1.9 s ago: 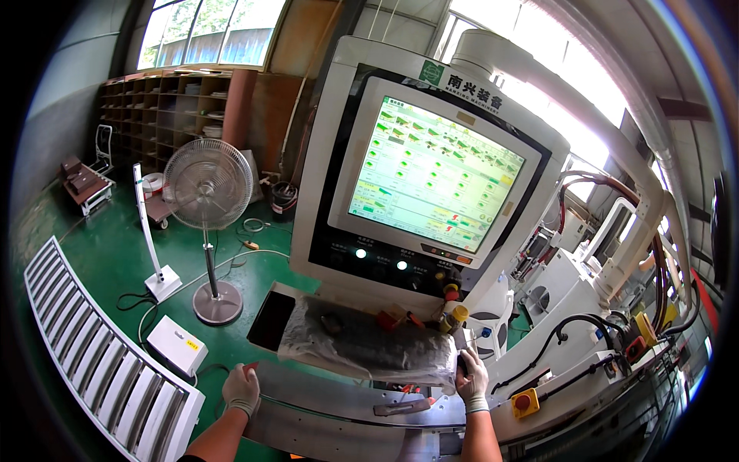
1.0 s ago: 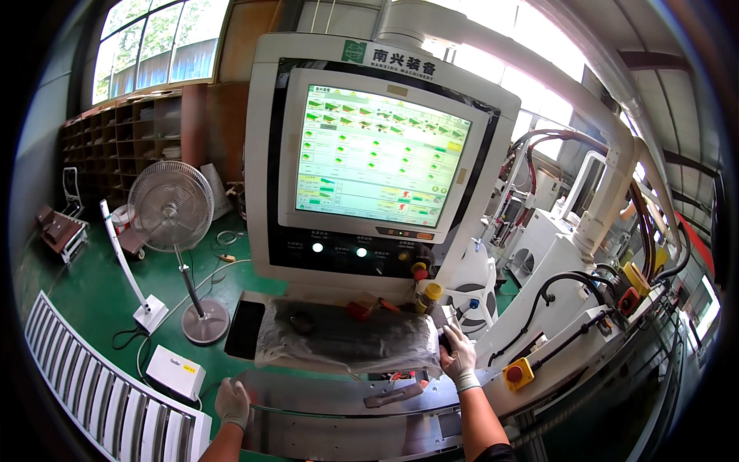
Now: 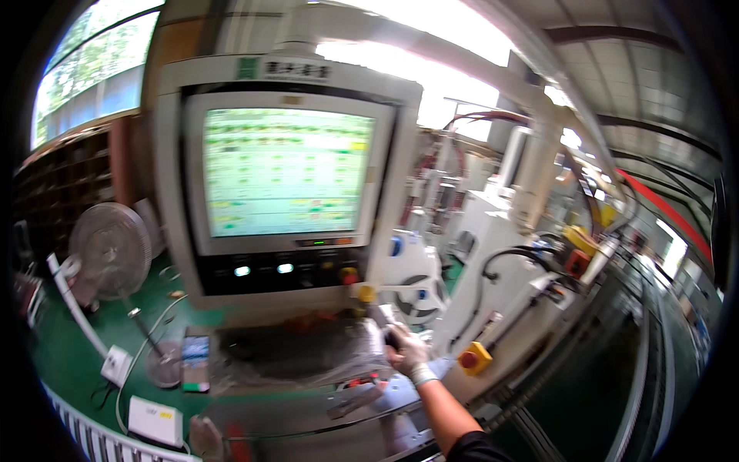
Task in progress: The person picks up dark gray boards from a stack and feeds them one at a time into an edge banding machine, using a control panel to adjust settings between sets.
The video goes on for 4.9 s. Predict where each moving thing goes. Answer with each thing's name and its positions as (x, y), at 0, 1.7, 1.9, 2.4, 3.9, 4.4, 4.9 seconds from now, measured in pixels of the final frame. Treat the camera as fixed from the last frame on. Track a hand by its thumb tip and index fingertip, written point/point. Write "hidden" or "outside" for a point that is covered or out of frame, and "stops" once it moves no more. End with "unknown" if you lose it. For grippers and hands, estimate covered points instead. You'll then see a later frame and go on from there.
left hand: (209, 420)/(205, 421) (226, 449)/(206, 440) outside unknown
right hand: (395, 350)/(395, 330) (398, 341)/(399, 321) (390, 337)/(393, 316) outside unknown

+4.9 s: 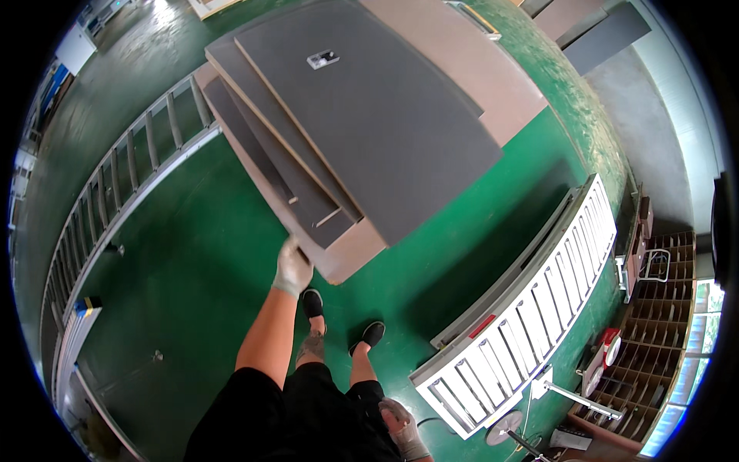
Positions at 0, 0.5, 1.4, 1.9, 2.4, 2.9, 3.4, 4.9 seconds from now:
pinkish-brown wheeled cart: (375, 115) (365, 131) (409, 185) (414, 202) (441, 218) stops
dark gray board with label: (369, 110) (369, 110) (369, 110) (369, 110) (399, 248) (404, 368) (434, 425) outside
left hand: (293, 233)/(310, 226) (280, 218)/(303, 208) (364, 341)/(382, 321) (375, 365)/(386, 360) (345, 398)/(350, 390) (363, 406)/(378, 400) outside/(420, 460) outside
right hand: (386, 413)/(385, 404) (436, 441)/(435, 438) outside/(393, 458) (472, 406)/(473, 397) (474, 381)/(465, 372) outside outside outside

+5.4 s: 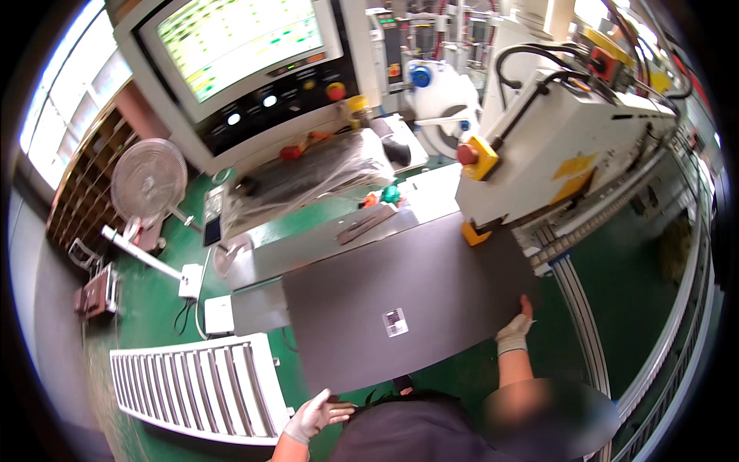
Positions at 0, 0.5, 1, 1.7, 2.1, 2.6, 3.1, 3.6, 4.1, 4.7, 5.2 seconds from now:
dark gray board with label: (406, 300) (465, 272) hidden hidden hidden hidden hidden hidden hidden hidden hidden
dark gray board with label: outside outside outside outside outside outside outside outside outside (239, 431) (320, 377)
left hand: (328, 390)/(345, 397) (363, 404)/(358, 403) outside outside outside outside outside outside outside outside (238, 416)/(242, 412)
right hand: (527, 296)/(514, 290) (485, 312)/(466, 306) (528, 275)/(516, 270) (383, 389)/(383, 379) (374, 386)/(374, 376) (359, 394)/(351, 385) (265, 451)/(263, 443) outside/(266, 461) (264, 400)/(270, 398) (377, 378)/(372, 352) (457, 350)/(458, 331)

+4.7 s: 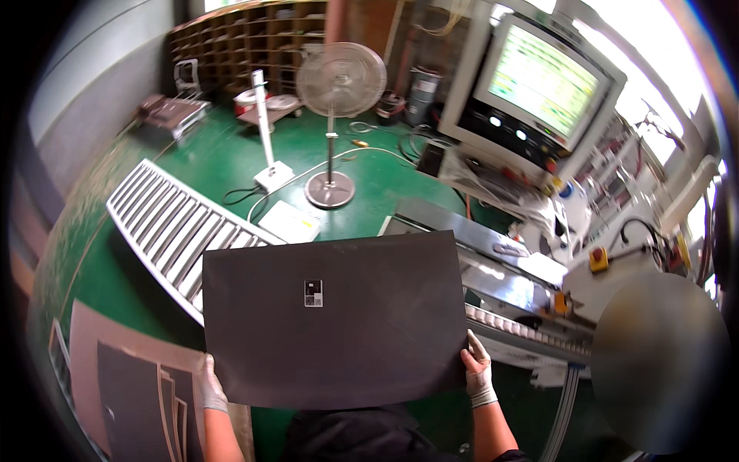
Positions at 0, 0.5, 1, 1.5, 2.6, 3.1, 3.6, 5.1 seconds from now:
dark gray board with label: (335, 321) (436, 321) (457, 310) (481, 316) (539, 343) (572, 355) hidden hidden
dark gray board with label: (129, 404) (129, 404) (129, 404) (129, 404) (129, 404) (129, 404) (129, 404) (148, 421)
left hand: (208, 355)/(213, 350) (277, 309)/(282, 309) (311, 298)/(308, 312) (350, 316)/(342, 329) (432, 309)/(430, 304) (427, 306)/(424, 299) (272, 367)/(278, 370) (218, 373)/(227, 366)
right hand: (462, 351)/(466, 332) (502, 372)/(506, 361) (498, 387)/(492, 381) (533, 384)/(526, 374) (535, 384)/(525, 371) (541, 389)/(536, 385) (423, 378)/(414, 375) (390, 358)/(387, 353)

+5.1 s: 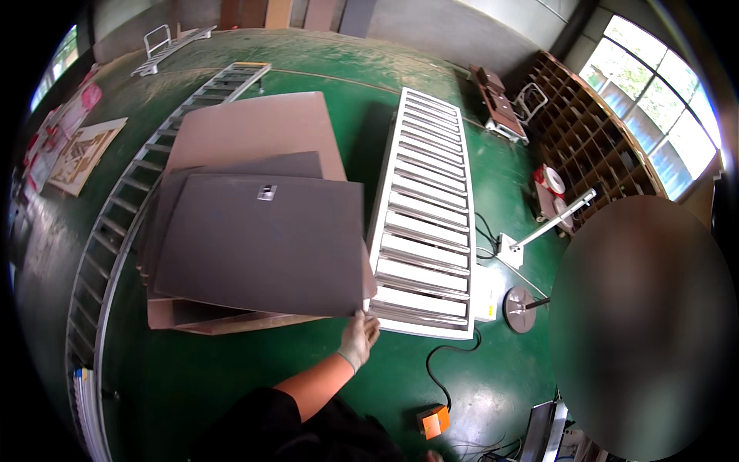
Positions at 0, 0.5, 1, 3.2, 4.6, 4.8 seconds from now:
dark gray board with label: (263, 245) (264, 292) (302, 332) hidden (568, 437) (567, 446)
left hand: (358, 310)/(368, 315) (366, 388)/(364, 396) (202, 311)/(195, 307) outside/(522, 461) (460, 301)/(468, 312) (482, 294)/(479, 299)
right hand: (425, 446)/(426, 441) (368, 357)/(363, 351) (433, 373)/(422, 367) unknown

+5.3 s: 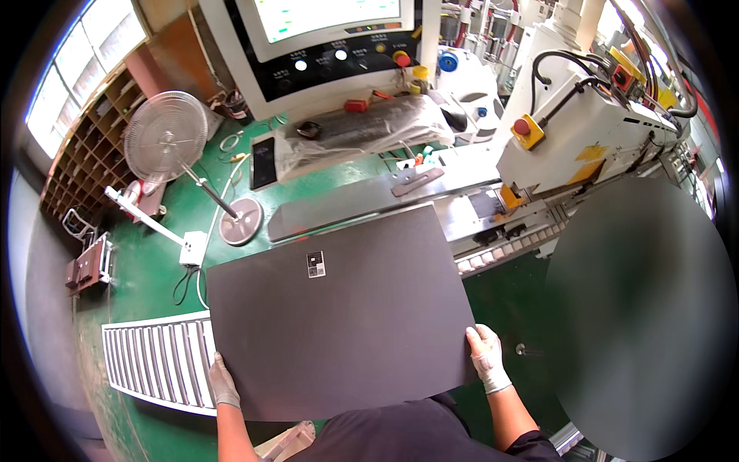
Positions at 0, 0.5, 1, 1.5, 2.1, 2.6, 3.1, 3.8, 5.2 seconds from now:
dark gray board with label: (341, 318) (358, 304) (388, 292) (448, 275) (485, 262) hidden hidden hidden hidden
left hand: (213, 354)/(228, 356) (236, 371)/(248, 370) (263, 364)/(269, 366) (347, 346)/(357, 352) (365, 335)/(375, 340) (342, 398)/(339, 401) outside/(295, 455) outside outside
right hand: (468, 328)/(466, 330) (482, 327)/(478, 330) (510, 316)/(495, 313) (565, 284)/(555, 279) (520, 306)/(504, 298) (489, 312)/(475, 314) (363, 338)/(360, 338) (374, 391)/(370, 382) (304, 381)/(291, 372)

